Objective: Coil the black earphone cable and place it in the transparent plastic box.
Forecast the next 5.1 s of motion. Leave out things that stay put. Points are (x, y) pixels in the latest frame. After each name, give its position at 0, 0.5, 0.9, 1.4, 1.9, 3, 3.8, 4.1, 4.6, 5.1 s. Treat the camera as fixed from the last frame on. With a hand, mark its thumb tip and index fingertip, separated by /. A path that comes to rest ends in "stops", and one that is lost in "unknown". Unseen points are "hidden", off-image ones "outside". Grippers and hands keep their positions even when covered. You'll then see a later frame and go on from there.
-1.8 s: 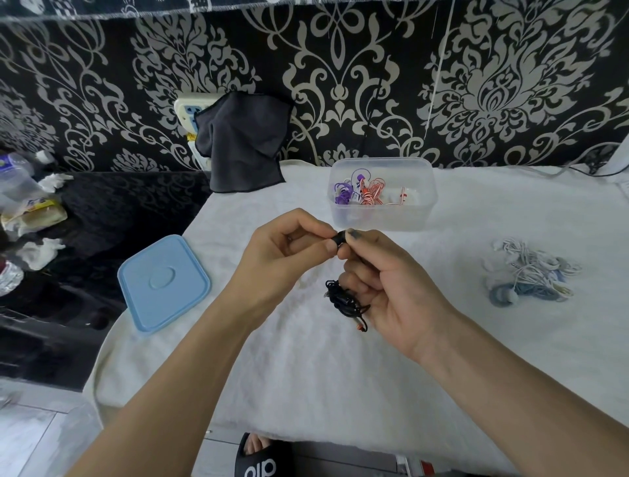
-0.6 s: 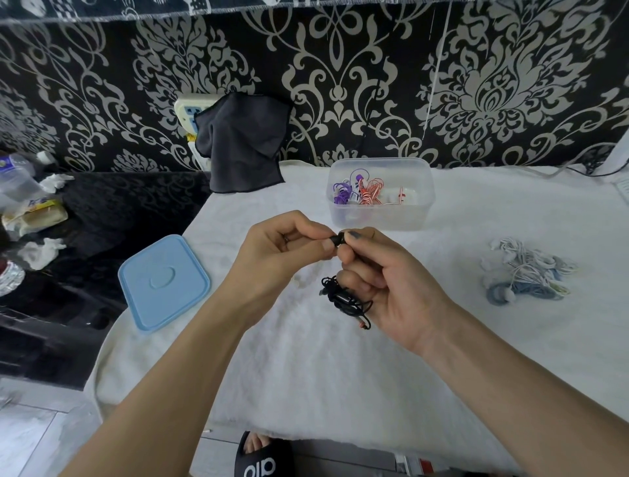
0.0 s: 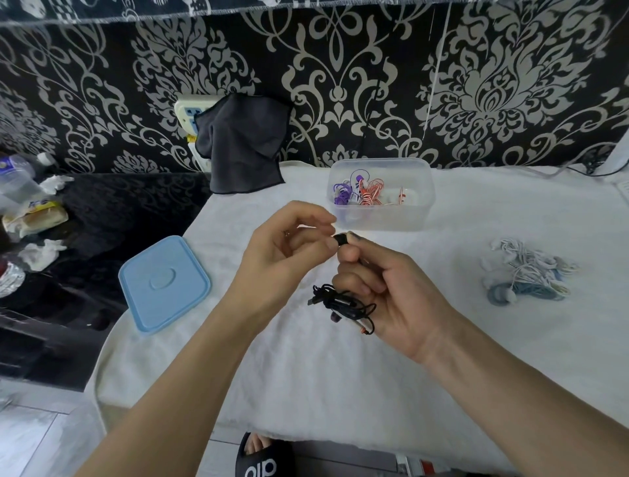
black earphones: (344, 303) (348, 306) (343, 310) (342, 317) (340, 314) (346, 268) (329, 285) (324, 298) (323, 299) (327, 287)
small black ear tip: hidden hidden hidden hidden hidden hidden hidden (275, 269) (289, 267) (307, 264)
left hand: (333, 246)/(331, 233) (339, 247)/(342, 242) (335, 250)/(334, 247) (338, 254)/(333, 249) (333, 260)/(331, 242) (325, 277)/(326, 277) (290, 256)/(302, 259) (251, 273)/(272, 259) (271, 271)/(274, 272) (311, 266)/(315, 265)
right hand: (345, 233)/(346, 251) (352, 232)/(349, 244) (347, 236)/(346, 246) (345, 236)/(330, 246) (340, 243)/(344, 252) (364, 251)/(357, 249) (342, 266)/(336, 262) (341, 274)/(329, 270) (337, 273)/(330, 270) (340, 263)/(336, 260)

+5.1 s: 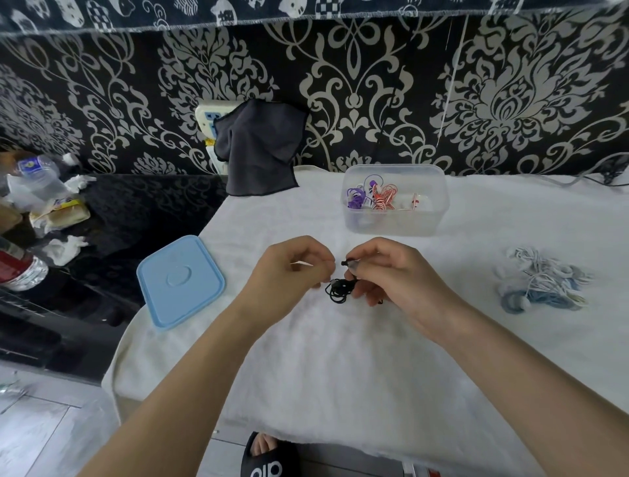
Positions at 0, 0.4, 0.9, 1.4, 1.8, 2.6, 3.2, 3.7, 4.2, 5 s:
black earphones: (340, 288) (341, 284) (342, 283) (341, 284) (340, 291) (332, 288) (330, 282) (340, 287) (342, 283) (372, 282)
small black ear tip: (320, 265) (336, 263) (340, 260) (343, 256) (343, 259) (345, 252) (346, 251) (340, 254) (342, 245) hidden
left hand: (325, 267)/(329, 267) (329, 276)/(338, 263) (330, 273)/(340, 262) (339, 266)/(342, 259) (338, 270)/(340, 266) (343, 258)/(336, 255) (337, 250)/(338, 259) (334, 260)/(328, 259) (342, 258)/(336, 237) (345, 295)/(343, 283)
right hand: (354, 266)/(350, 263) (352, 264)/(347, 262) (355, 261)/(354, 259) (354, 261)/(354, 262) (354, 266)/(353, 265) (352, 259)/(355, 258) (349, 256)/(357, 257) (358, 241)/(337, 252) (363, 236)/(343, 243) (370, 294)/(362, 262)

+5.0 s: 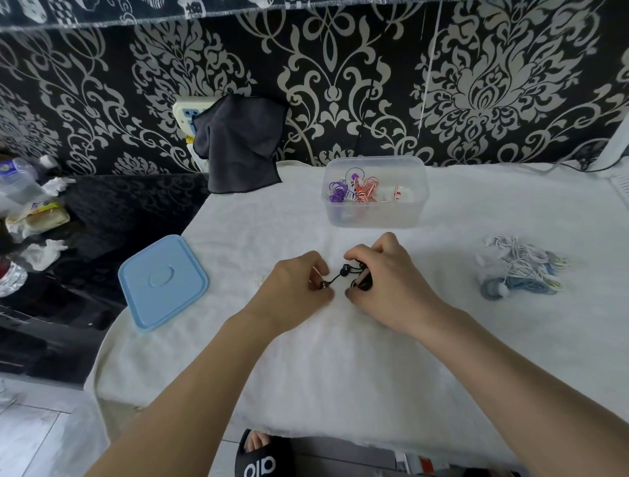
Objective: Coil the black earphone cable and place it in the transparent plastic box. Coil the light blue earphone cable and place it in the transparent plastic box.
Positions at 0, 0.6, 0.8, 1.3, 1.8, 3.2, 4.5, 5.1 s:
black earphones: (354, 274) (367, 206) (373, 158) (377, 191) stops
light blue earphones: (516, 285) (516, 285) (516, 285) (516, 285) (516, 285) (516, 285) (348, 264) (333, 270)
bunch of white earphones: (521, 259) (521, 259) (528, 261) (547, 266) (567, 271) (380, 270) stops
left hand: (328, 289)/(326, 277) (352, 212)/(353, 208) (356, 161)/(363, 156) (356, 172)/(355, 177) (374, 284)/(361, 259) (354, 275)/(344, 259) (332, 229)/(346, 237) (330, 215)/(330, 243)
right hand: (353, 287)/(344, 255) (368, 214)/(360, 200) (378, 159)/(371, 147) (404, 174)/(384, 163) (491, 280)/(471, 253) (429, 247)/(412, 235) (360, 241)/(356, 234) (345, 230)/(334, 222)

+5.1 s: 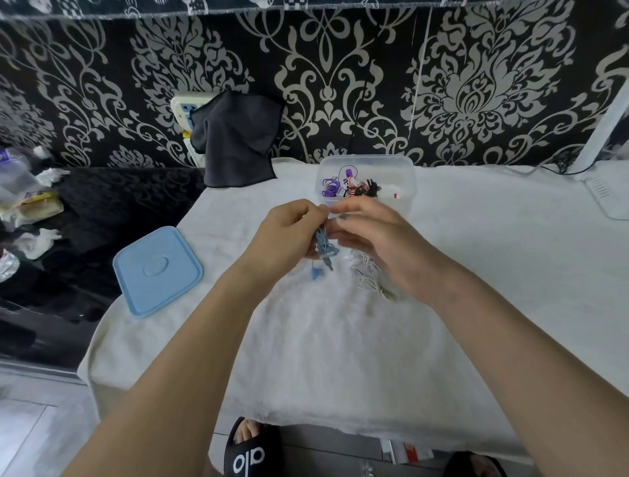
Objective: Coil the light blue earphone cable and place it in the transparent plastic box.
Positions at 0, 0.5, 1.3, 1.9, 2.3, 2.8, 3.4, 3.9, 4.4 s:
light blue earphones: (323, 246) (325, 237) (328, 274) (326, 268) (317, 287) (320, 289) (324, 288) (326, 279) (322, 289)
left hand: (323, 207)/(322, 233) (269, 220)/(284, 234) (280, 270)/(277, 265) (236, 254)/(233, 257) (259, 280)/(255, 276) (276, 270)/(284, 268) (297, 266)/(292, 262) (297, 267)/(308, 273) (296, 259)/(300, 276)
right hand: (337, 220)/(327, 212) (322, 243)/(316, 249) (337, 285)/(313, 261) (340, 308)/(329, 302) (306, 291)/(308, 293) (306, 264)/(288, 270) (317, 266)/(302, 259) (319, 252)/(310, 246) (304, 269)/(302, 262)

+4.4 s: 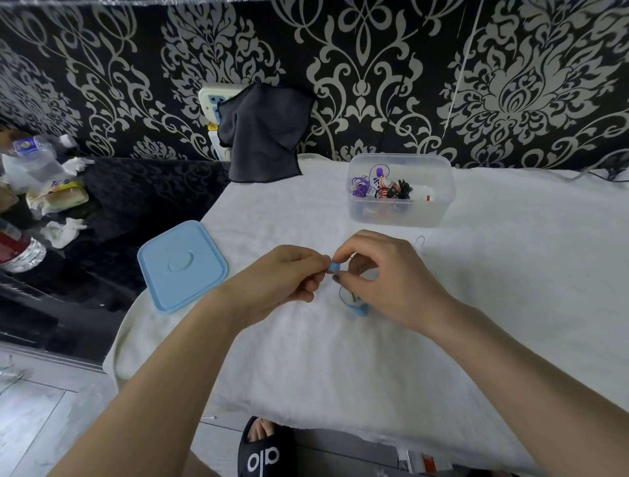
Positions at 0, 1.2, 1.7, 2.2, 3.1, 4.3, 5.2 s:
left hand: (328, 262)/(331, 280) (333, 249)/(328, 249) (330, 252)/(327, 243) (331, 250)/(331, 243) (332, 250)/(328, 249) (341, 240)/(341, 236) (339, 239)/(325, 239)
right hand: (337, 273)/(336, 266) (346, 242)/(342, 242) (351, 240)/(348, 241) (347, 241)/(342, 245) (347, 243)/(344, 244) (352, 233)/(342, 232) (341, 236)/(341, 239)

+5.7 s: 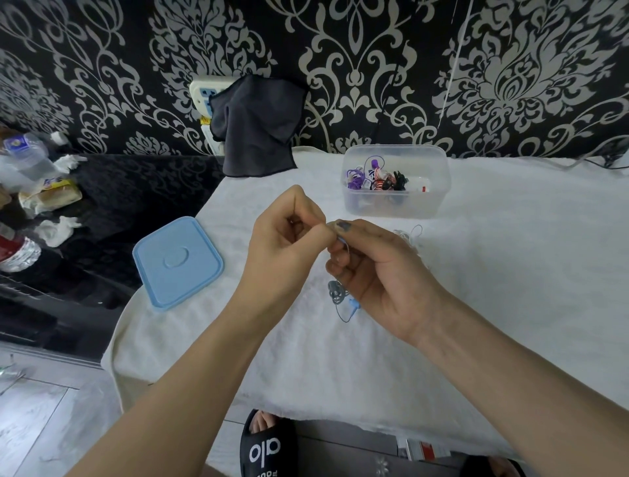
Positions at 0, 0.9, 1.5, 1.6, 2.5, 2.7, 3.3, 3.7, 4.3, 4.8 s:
light blue earphones: (339, 293) (337, 295) (349, 294) (347, 290) (318, 288) (319, 282) (321, 283) (319, 284) (330, 287) (340, 290)
small translucent ear tip: hidden hidden hidden hidden (305, 253) (305, 253) (305, 253) (308, 249) (316, 246) (321, 245)
left hand: (330, 235)/(316, 236) (331, 238)/(319, 239) (315, 231)/(316, 229) (307, 234)/(306, 238) (307, 309)/(284, 307) (267, 262)/(266, 268) (293, 254)/(297, 249) (314, 253)/(304, 248) (318, 254)/(316, 248) (318, 249)/(323, 245)
right hand: (332, 228)/(333, 236) (332, 223)/(340, 237) (333, 228)/(312, 237) (339, 234)/(325, 234) (356, 282)/(355, 277) (347, 248)/(349, 239) (345, 253)/(337, 245) (337, 255)/(330, 244) (340, 246)/(332, 238) (338, 246)/(333, 241)

